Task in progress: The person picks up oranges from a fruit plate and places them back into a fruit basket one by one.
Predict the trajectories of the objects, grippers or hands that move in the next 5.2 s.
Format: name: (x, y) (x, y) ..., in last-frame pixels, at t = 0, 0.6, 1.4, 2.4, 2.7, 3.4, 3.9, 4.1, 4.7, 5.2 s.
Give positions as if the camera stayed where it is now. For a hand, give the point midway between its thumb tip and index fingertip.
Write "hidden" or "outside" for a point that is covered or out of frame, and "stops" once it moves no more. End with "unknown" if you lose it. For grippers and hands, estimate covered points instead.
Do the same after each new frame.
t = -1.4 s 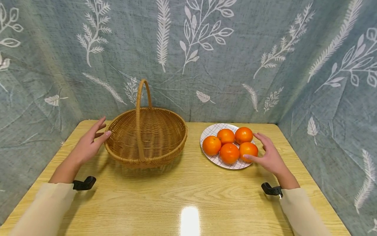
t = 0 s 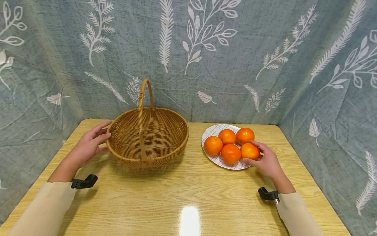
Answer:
orange: (250, 152) (251, 149) (235, 135) (199, 123) (190, 118) (163, 115) (150, 114) (145, 116) (138, 131) (136, 139)
right hand: (238, 149) (240, 145) (225, 132) (191, 120) (182, 115) (156, 112) (143, 111) (140, 114) (133, 130) (133, 138)

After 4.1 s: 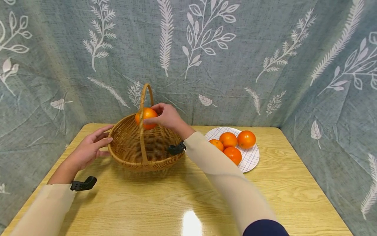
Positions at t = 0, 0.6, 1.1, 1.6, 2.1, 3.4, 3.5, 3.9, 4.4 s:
orange: (146, 119) (139, 134) (137, 142) (136, 145) (160, 145) stops
right hand: (141, 117) (134, 133) (134, 141) (130, 143) (136, 144) (193, 122) (199, 124) (219, 134) (226, 150)

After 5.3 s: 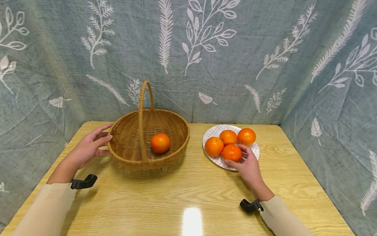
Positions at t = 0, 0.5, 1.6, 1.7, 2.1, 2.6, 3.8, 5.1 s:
orange: (232, 154) (233, 155) (221, 144) (220, 142) (210, 136) (197, 129) (154, 113) (139, 137)
right hand: (222, 152) (223, 152) (213, 142) (211, 140) (202, 133) (189, 126) (147, 111) (133, 137)

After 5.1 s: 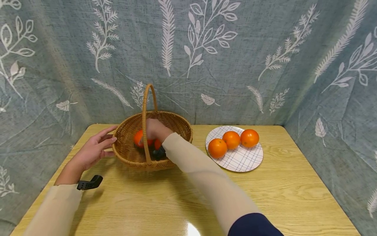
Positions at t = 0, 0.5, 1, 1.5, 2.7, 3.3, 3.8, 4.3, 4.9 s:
orange: (143, 138) (144, 141) (146, 152) stops
orange: (249, 138) (249, 138) (249, 138) (249, 138) (249, 138) (249, 138) (248, 130) (234, 123) (200, 116)
right hand: (137, 139) (138, 140) (144, 127) (181, 115) (243, 130) (239, 134) (239, 127) (226, 120) (192, 113)

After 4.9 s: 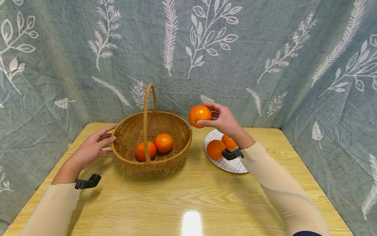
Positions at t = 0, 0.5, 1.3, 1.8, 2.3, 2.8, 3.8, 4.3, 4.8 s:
orange: (200, 117) (171, 115) (153, 120) (148, 128) (147, 132) (146, 136) stops
right hand: (192, 114) (164, 113) (146, 117) (143, 129) (143, 132) (146, 122) (207, 121) (222, 136) (221, 138)

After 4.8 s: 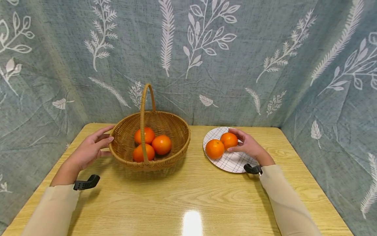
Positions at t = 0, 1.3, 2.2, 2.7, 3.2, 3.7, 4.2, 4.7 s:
orange: (229, 141) (226, 128) (200, 121) (181, 122) (166, 118) (159, 125) (160, 125) (163, 126)
right hand: (220, 138) (217, 127) (192, 119) (173, 120) (159, 117) (153, 126) (153, 125) (157, 119)

